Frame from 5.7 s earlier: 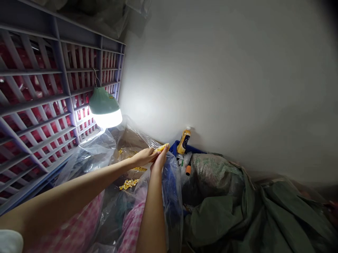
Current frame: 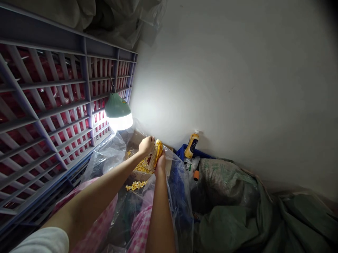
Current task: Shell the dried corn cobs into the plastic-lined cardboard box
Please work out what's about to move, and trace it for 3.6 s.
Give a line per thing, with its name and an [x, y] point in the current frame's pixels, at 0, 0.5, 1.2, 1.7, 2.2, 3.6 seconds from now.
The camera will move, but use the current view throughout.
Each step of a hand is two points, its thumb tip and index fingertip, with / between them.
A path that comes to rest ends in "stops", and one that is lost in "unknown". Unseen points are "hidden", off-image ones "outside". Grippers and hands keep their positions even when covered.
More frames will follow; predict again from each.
partly shelled yellow corn cob: [157, 155] [157, 155] [166, 153] [167, 150] [167, 150] [163, 160]
left hand: [154, 138]/[154, 143] [155, 138]/[154, 143] [161, 147]/[163, 143] [165, 144]/[167, 141] [166, 147]/[169, 147] [162, 157]/[161, 157]

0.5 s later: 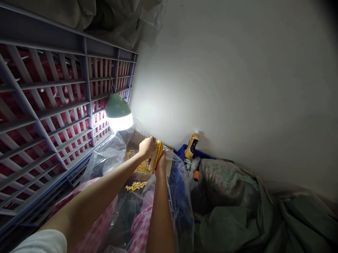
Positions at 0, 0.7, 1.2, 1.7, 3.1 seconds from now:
partly shelled yellow corn cob: [157, 155] [166, 154] [167, 150] [168, 151] [163, 161]
left hand: [155, 138]/[154, 143] [162, 148]/[163, 144] [165, 144]/[167, 142] [167, 147]/[169, 148] [162, 157]/[161, 158]

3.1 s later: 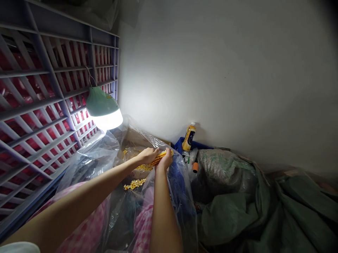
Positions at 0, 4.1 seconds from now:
left hand: [158, 154]/[158, 154] [165, 208]/[168, 210]

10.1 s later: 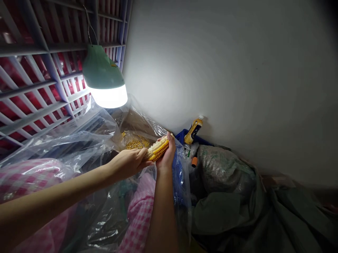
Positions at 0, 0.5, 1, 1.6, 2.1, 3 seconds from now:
partly shelled yellow corn cob: [158, 148] [154, 151] [156, 152] [150, 152] stops
left hand: [152, 163]/[143, 161] [148, 158]/[142, 161] [145, 143]/[143, 157] [146, 156]/[141, 160] [151, 154]/[140, 158] [149, 150]/[142, 160]
right hand: [170, 134]/[164, 139] [165, 135]/[162, 138] [169, 137]/[165, 141] [159, 136]/[156, 140] [157, 135]/[154, 138] [155, 135]/[152, 139]

